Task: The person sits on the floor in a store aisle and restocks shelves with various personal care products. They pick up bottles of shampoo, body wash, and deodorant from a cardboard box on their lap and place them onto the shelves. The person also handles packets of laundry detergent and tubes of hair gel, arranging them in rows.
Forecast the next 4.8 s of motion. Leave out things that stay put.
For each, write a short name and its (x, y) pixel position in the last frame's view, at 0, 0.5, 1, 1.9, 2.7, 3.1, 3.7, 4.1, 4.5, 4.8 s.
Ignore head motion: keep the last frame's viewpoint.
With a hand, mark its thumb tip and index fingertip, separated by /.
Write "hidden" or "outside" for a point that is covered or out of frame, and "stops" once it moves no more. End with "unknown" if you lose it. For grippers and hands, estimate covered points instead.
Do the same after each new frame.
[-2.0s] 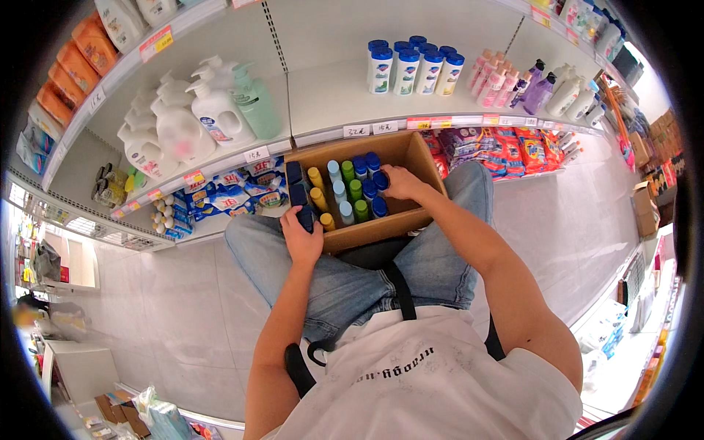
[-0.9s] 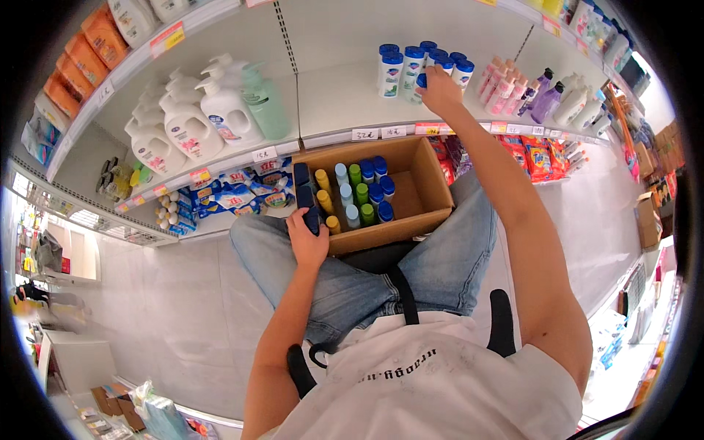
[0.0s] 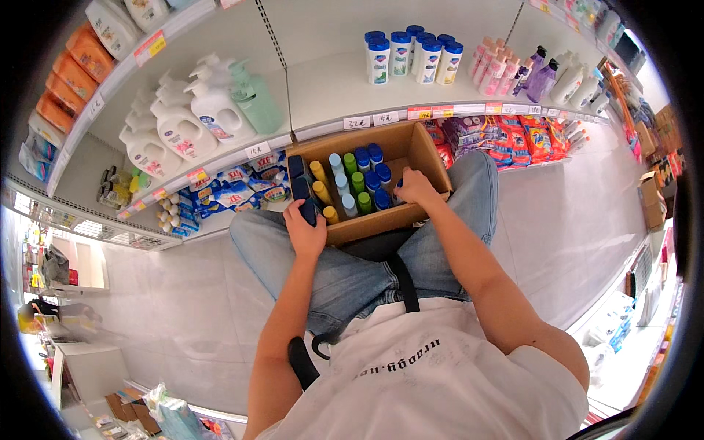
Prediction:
open cardboard box: (367, 183) (369, 183) (366, 182) (366, 183) (368, 180) (369, 181) (366, 184) (364, 185) (366, 191) (359, 201)
left hand: (319, 216)/(302, 202) (319, 216)/(302, 201) (317, 216)/(301, 202) (321, 214)/(303, 199) (324, 211)/(304, 199) (326, 209)/(306, 198) (309, 200)/(297, 198) (291, 186)/(294, 188) (290, 190)/(289, 194) (275, 197)/(278, 202)
right hand: (396, 191)/(407, 178) (387, 188)/(396, 187) (396, 180)/(400, 182) (401, 183)/(404, 186) (401, 189)/(405, 192) (400, 186)/(403, 185) (369, 152)/(369, 150) (416, 127)/(416, 126) (472, 141)/(473, 146) (449, 149)/(452, 160)

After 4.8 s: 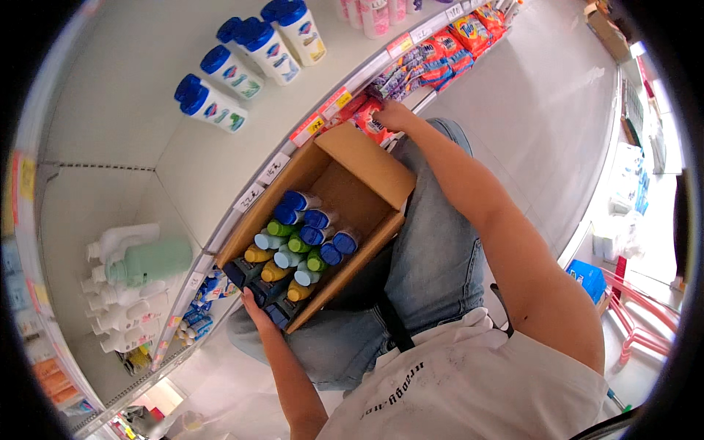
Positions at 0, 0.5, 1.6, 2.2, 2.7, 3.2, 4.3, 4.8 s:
red laundry detergent packet: (371, 121) (365, 127) (364, 131) (362, 136) (380, 121) (381, 103) (315, 185) (328, 184)
open cardboard box: (316, 228) (316, 229) (314, 250) (314, 240) (316, 226) stops
left hand: (242, 290)/(249, 282) (239, 297)/(251, 285) (237, 306)/(248, 299) (242, 304)/(255, 294) (250, 288)/(253, 277) (253, 278)/(254, 271) stops
right hand: (373, 114)/(384, 122) (365, 121)/(371, 119) (379, 128)/(390, 124) (374, 134)/(378, 134) (391, 107)/(396, 102) (408, 78)/(424, 68) (330, 178)/(330, 168) (341, 178)/(337, 166)

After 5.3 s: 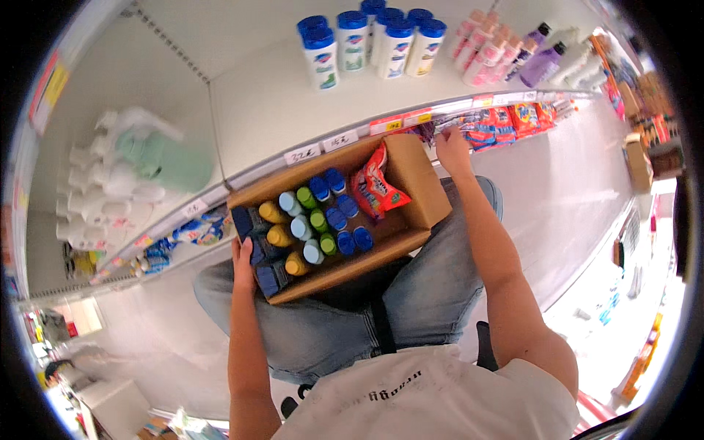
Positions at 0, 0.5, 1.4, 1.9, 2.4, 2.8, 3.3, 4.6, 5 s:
red laundry detergent packet: (379, 156) (379, 156) (379, 156) (359, 168) (401, 146) (415, 146) (501, 153) (369, 197) (378, 200)
open cardboard box: (336, 217) (324, 219) (300, 240) (298, 244) (312, 225) (322, 215) (338, 217) stops
left hand: (246, 240)/(245, 232) (228, 246)/(245, 242) (218, 255)/(230, 259) (217, 263)/(230, 265) (222, 253)/(237, 253) (232, 246)/(244, 241) (247, 238)/(247, 228) (256, 237)/(254, 232) (254, 236)/(254, 231)
right hand: (438, 136)/(441, 134) (408, 159)/(409, 166) (368, 152)/(365, 156) (345, 182)/(345, 179) (385, 165)/(382, 166) (404, 159)/(404, 159) (523, 150)/(516, 146) (415, 181)/(406, 173) (416, 201)/(417, 195)

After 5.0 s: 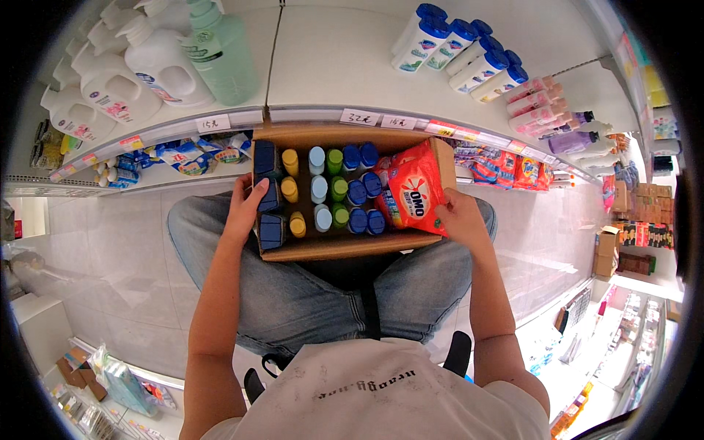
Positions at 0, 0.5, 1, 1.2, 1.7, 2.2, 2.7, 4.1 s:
left hand: (263, 180)/(259, 175) (262, 180)/(257, 174) (262, 179)/(257, 175) (262, 180)/(258, 175) (262, 179)/(258, 174) (263, 179)/(258, 174) (247, 180)/(256, 177) (248, 195)/(254, 190)
right hand: (441, 206)/(441, 201) (430, 206)/(437, 204) (424, 197)/(434, 197) (432, 196)/(440, 198) (445, 199)/(446, 197) (424, 203)/(432, 203) (467, 214)/(461, 235) (437, 220)/(434, 218)

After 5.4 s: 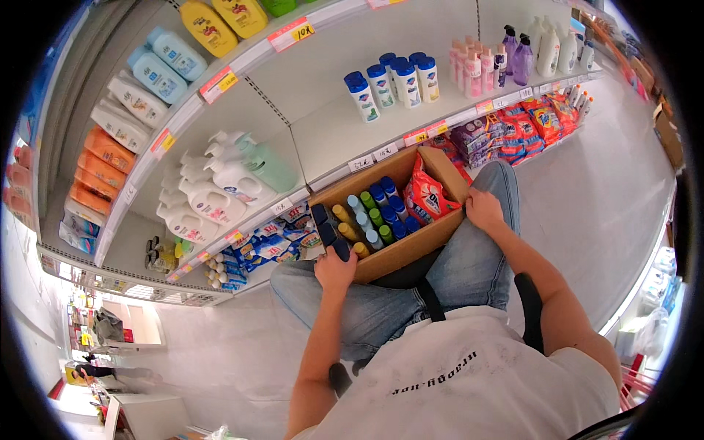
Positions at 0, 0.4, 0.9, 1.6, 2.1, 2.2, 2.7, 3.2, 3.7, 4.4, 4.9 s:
dark blue Clear shampoo bottle: (341, 250) (335, 246) (326, 243) (319, 207) (330, 187) (338, 165) (305, 141) (292, 153) stops
dark blue Clear shampoo bottle: (329, 233) (329, 233) (329, 233) (329, 233) (329, 233) (329, 233) (339, 238) (338, 236) (336, 237) (344, 238) (340, 246)
left hand: (353, 252)/(335, 252) (345, 247)/(327, 244) (324, 236)/(305, 236) (318, 189)/(301, 189) (336, 180)/(321, 185) (327, 186)/(320, 193) (347, 231)/(327, 225) (335, 249)/(330, 227) (337, 248)/(332, 230) (343, 241)/(333, 224) (342, 255)/(331, 232)
right hand: (470, 199)/(471, 195) (469, 199)/(470, 196) (471, 199)/(472, 197) (419, 201)/(416, 189) (345, 208)/(349, 180) (345, 192)/(347, 168) (306, 152)/(306, 136) (293, 166)/(289, 149) (298, 172)/(294, 147) (379, 205)/(379, 190) (399, 234)/(395, 227)

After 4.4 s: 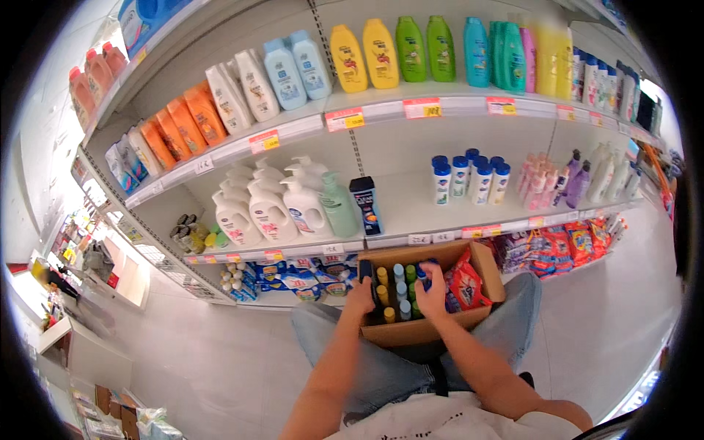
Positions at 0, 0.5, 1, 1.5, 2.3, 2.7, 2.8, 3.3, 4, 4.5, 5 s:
dark blue Clear shampoo bottle: (372, 299) (367, 305) (366, 301) (392, 285) (402, 296) (404, 263) (406, 245) (406, 194) (396, 198) stops
left hand: (369, 302)/(367, 283) (366, 315)/(362, 290) (355, 309)/(353, 279) (395, 291)/(376, 265) (386, 282)/(399, 274) (382, 284)/(389, 274) (380, 286)/(388, 278) (376, 293)/(384, 288) (374, 293)/(382, 289) (372, 295)/(378, 293) (370, 296)/(375, 294)
right hand: (419, 282)/(424, 268) (427, 313)/(427, 306) (424, 315)/(423, 309) (401, 324)/(420, 288) (404, 324)/(404, 313) (405, 283)/(410, 267) (407, 264)/(413, 248) (403, 211)/(406, 201) (393, 216)/(394, 199) (397, 218)/(411, 197) (373, 277)/(372, 256)

